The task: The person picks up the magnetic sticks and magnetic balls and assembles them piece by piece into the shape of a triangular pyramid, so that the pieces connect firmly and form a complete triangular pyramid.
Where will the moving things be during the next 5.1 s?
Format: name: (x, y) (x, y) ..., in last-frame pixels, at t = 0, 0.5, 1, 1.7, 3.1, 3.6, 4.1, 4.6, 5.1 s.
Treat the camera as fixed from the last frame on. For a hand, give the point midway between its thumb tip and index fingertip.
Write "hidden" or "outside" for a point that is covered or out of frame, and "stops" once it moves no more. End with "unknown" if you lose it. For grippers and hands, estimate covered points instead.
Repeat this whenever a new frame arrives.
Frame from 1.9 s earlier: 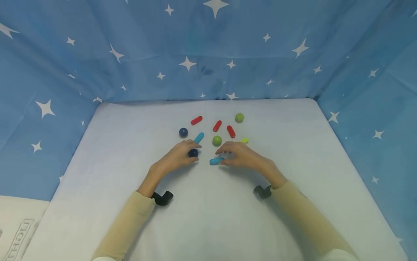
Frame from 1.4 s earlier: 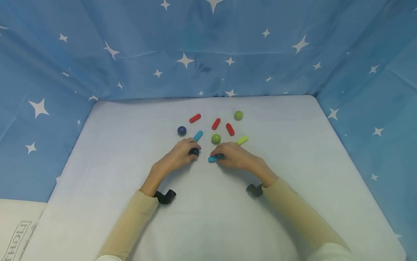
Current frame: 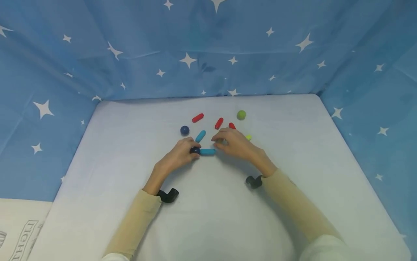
green magnetic ball: (219, 138) (219, 138) (220, 142) (219, 152) (215, 163) stops
right hand: (216, 144) (218, 141) (219, 144) (220, 154) (216, 161) (223, 138) (227, 126) (223, 125) (221, 129)

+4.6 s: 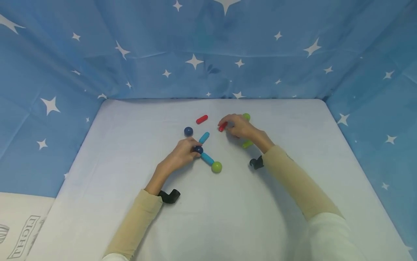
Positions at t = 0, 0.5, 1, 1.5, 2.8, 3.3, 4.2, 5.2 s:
red magnetic stick: (223, 127) (223, 130) (223, 134) (216, 141) (209, 148) stops
green magnetic ball: (246, 117) (246, 117) (246, 117) (246, 117) (246, 117) (246, 117) (246, 118) (244, 127)
right hand: (228, 127) (225, 131) (223, 136) (218, 142) (212, 148) (227, 135) (249, 119) (246, 129)

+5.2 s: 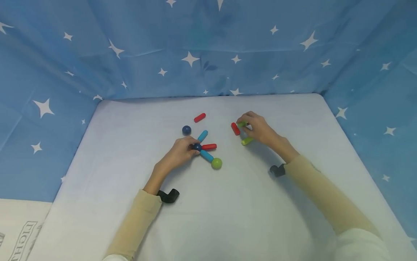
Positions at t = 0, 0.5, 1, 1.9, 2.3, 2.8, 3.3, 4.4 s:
green magnetic ball: (216, 163) (216, 163) (216, 163) (216, 163) (216, 163) (216, 163) (219, 161) (224, 158)
green magnetic ball: (242, 124) (238, 131) (230, 141) (221, 145) (219, 142) (219, 140) (217, 137) (215, 135)
right hand: (244, 126) (239, 134) (232, 142) (222, 145) (221, 142) (231, 135) (237, 127) (234, 132)

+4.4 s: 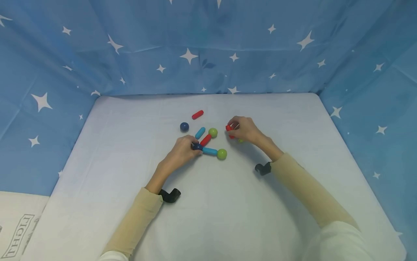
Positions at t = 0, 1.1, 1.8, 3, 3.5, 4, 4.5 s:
red magnetic stick: (230, 131) (220, 141) stops
red magnetic stick: (197, 115) (197, 115) (197, 115) (200, 114) (201, 114) (201, 115) (206, 117)
left hand: (203, 149) (205, 149) (207, 150) (204, 114) (202, 115) (201, 118) (210, 119)
right hand: (232, 129) (221, 138) (223, 139) (225, 144) stops

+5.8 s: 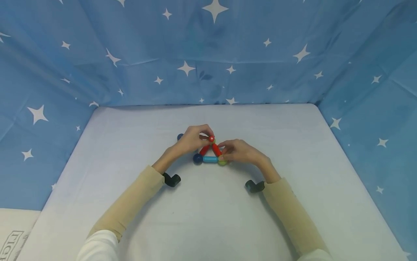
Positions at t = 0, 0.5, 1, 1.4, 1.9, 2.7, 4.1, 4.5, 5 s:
light blue magnetic stick: (197, 143) (197, 143) (197, 143) (200, 142) (199, 140) (204, 147) (203, 150) stops
left hand: (215, 141) (211, 138) (207, 140) (205, 143) (203, 143) (208, 147) (205, 153) stops
right hand: (221, 154) (221, 154) (221, 153) (222, 153) (221, 153) (221, 153) (235, 142) (243, 146) (243, 149)

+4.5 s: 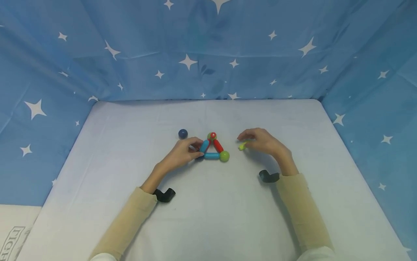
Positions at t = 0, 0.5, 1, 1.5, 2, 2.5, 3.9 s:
yellow-green magnetic stick: (243, 146) (243, 145) (235, 142) (227, 143) (220, 147) stops
left hand: (206, 150) (207, 150) (207, 151) (207, 151) (207, 151) (207, 151) (189, 132)
right hand: (245, 143) (245, 146) (239, 144) (231, 143) (225, 147) (223, 147) (226, 156)

